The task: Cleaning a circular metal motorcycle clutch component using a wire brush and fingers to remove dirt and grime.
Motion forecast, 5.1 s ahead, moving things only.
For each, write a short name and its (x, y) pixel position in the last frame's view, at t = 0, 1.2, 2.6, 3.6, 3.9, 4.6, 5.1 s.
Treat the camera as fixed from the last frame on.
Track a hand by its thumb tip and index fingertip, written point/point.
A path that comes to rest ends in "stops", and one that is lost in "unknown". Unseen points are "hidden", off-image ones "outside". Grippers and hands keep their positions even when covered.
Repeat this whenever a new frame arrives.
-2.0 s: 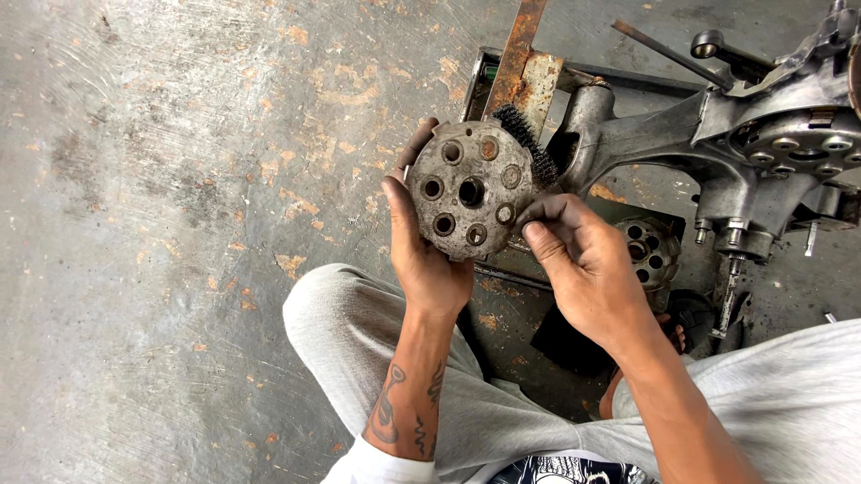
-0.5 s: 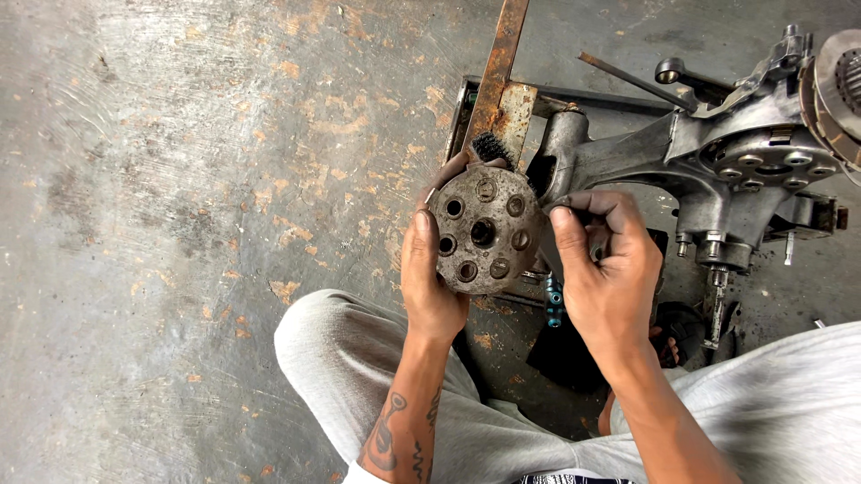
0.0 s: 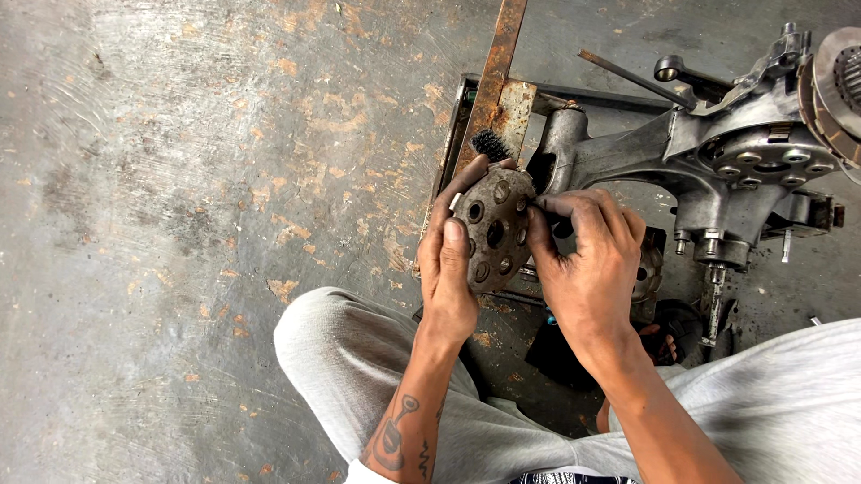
round metal clutch plate with holes: (494, 231) (478, 235) (441, 231) (454, 232) (461, 233) stops
left hand: (453, 220)/(479, 161) (425, 209)/(460, 160) (371, 222)/(422, 193) (380, 216)/(426, 181) (392, 217)/(441, 183) (394, 218)/(448, 189) (389, 204)/(440, 190)
right hand: (534, 204)/(541, 202) (521, 221)/(515, 219) (488, 260)/(482, 255) (528, 229)/(526, 228) (518, 227)/(509, 223) (547, 211)/(538, 207) (522, 219)/(529, 218)

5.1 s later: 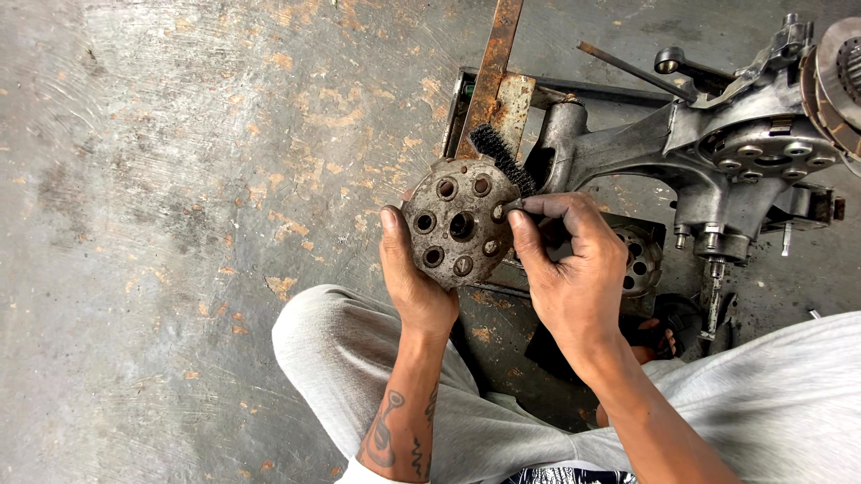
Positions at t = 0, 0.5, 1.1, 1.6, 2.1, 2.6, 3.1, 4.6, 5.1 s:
round metal clutch plate with holes: (460, 223) (465, 223) (470, 226) (476, 225) (461, 223) (477, 220) (473, 222) (494, 227) (492, 223)
left hand: (384, 197)/(436, 182) (392, 202)/(450, 190) (414, 221)/(454, 176) (417, 230)/(462, 182) (390, 228)/(445, 183) (410, 231)/(462, 169) (426, 257)/(473, 173) (445, 226)/(501, 174) (443, 220)/(501, 174)
right hand: (519, 211)/(527, 210) (524, 199)/(527, 200) (529, 198)/(532, 199) (531, 199)/(531, 204) (511, 211)/(500, 212) (481, 240)/(484, 234) (483, 231)/(488, 225) (515, 205)/(518, 200) (509, 199)/(506, 193)

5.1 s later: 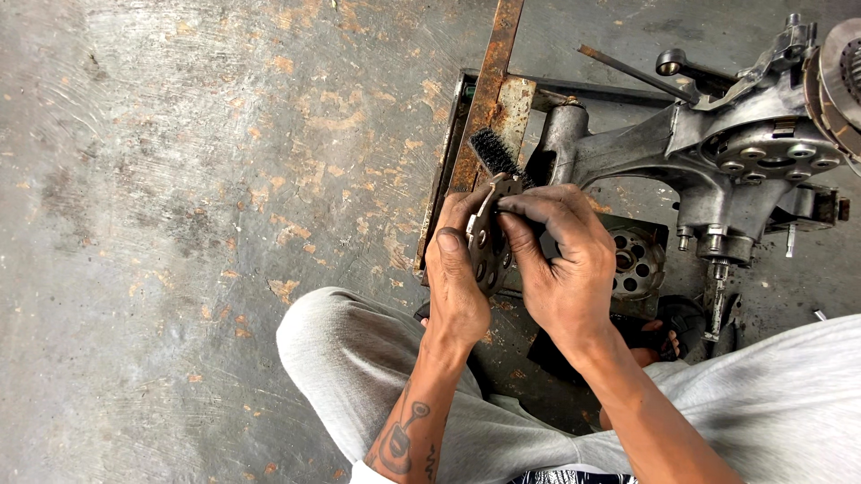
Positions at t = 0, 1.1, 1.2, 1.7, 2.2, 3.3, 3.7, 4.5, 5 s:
round metal clutch plate with holes: (490, 231) (485, 235) (488, 236) (516, 248) (502, 243) (497, 246) (489, 237) (512, 234) (506, 242)
left hand: (440, 229)/(499, 181) (434, 223)/(488, 184) (446, 223)/(492, 184) (454, 222)/(500, 196) (470, 231)/(504, 179) (472, 227)/(505, 182) (464, 213)/(490, 176) (483, 231)/(503, 166) (493, 227)/(512, 198)
right hand: (507, 206)/(504, 201) (506, 215)/(493, 210) (507, 213)/(494, 207) (566, 203)/(559, 200) (508, 221)/(515, 218) (511, 216)/(505, 205) (503, 217)/(493, 211) (549, 216)/(540, 212) (529, 204)/(530, 201)

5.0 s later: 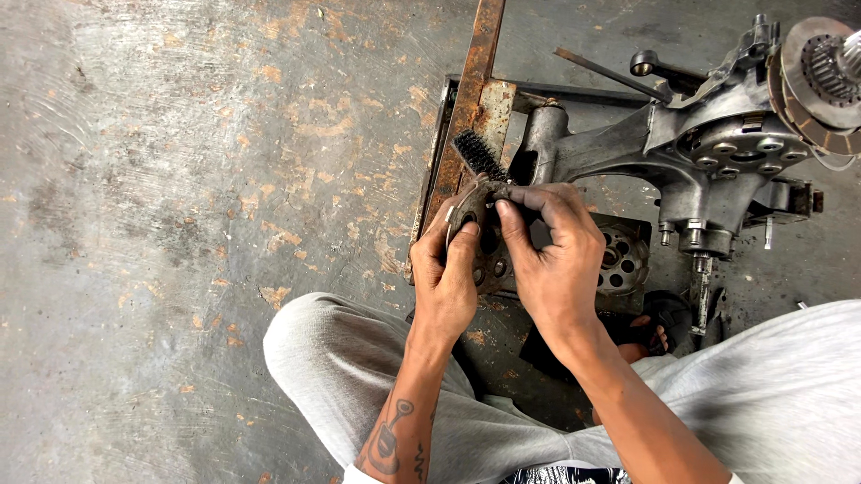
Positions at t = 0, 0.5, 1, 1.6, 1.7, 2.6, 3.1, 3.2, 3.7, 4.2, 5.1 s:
round metal clutch plate with holes: (484, 237) (470, 242) (475, 241) (473, 237) (472, 236) (468, 226) (490, 232) (490, 229) (479, 229) (480, 237) (472, 234)
left hand: (471, 222)/(490, 193) (460, 228)/(479, 219) (464, 226)/(478, 233) (465, 220)/(478, 240) (467, 219)/(476, 241) (455, 218)/(469, 190) (473, 216)/(478, 180) (481, 212)/(490, 176) (471, 211)/(492, 186) (460, 213)/(485, 204) (460, 211)/(482, 204)
right hand: (505, 199)/(506, 195) (490, 208)/(478, 208) (501, 207)/(488, 198) (497, 206)/(487, 194) (501, 205)/(491, 194) (495, 199)/(482, 196) (531, 194)/(522, 193) (537, 192)/(531, 187) (495, 198)/(490, 192) (509, 196)/(502, 190) (494, 207)/(485, 205)

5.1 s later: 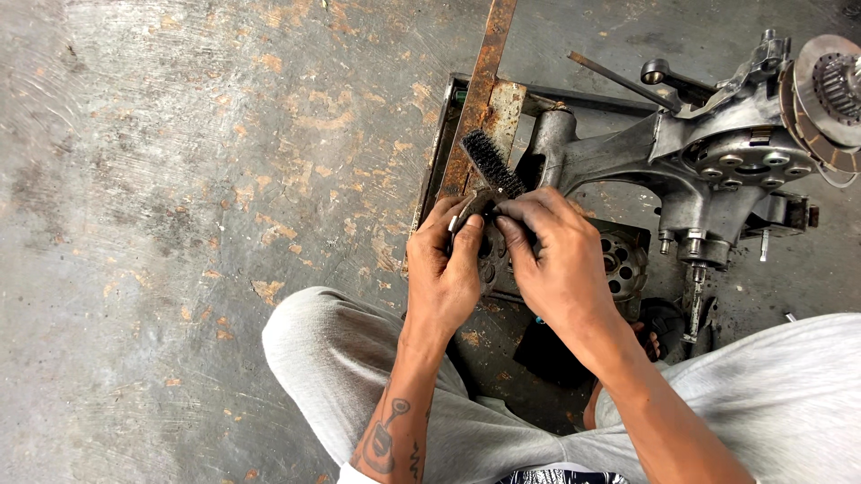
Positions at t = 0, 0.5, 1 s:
left hand: (471, 214)/(493, 208) (471, 212)/(488, 184) (478, 205)/(488, 193)
right hand: (505, 211)/(496, 209) (547, 205)/(535, 196) (540, 213)/(534, 207)

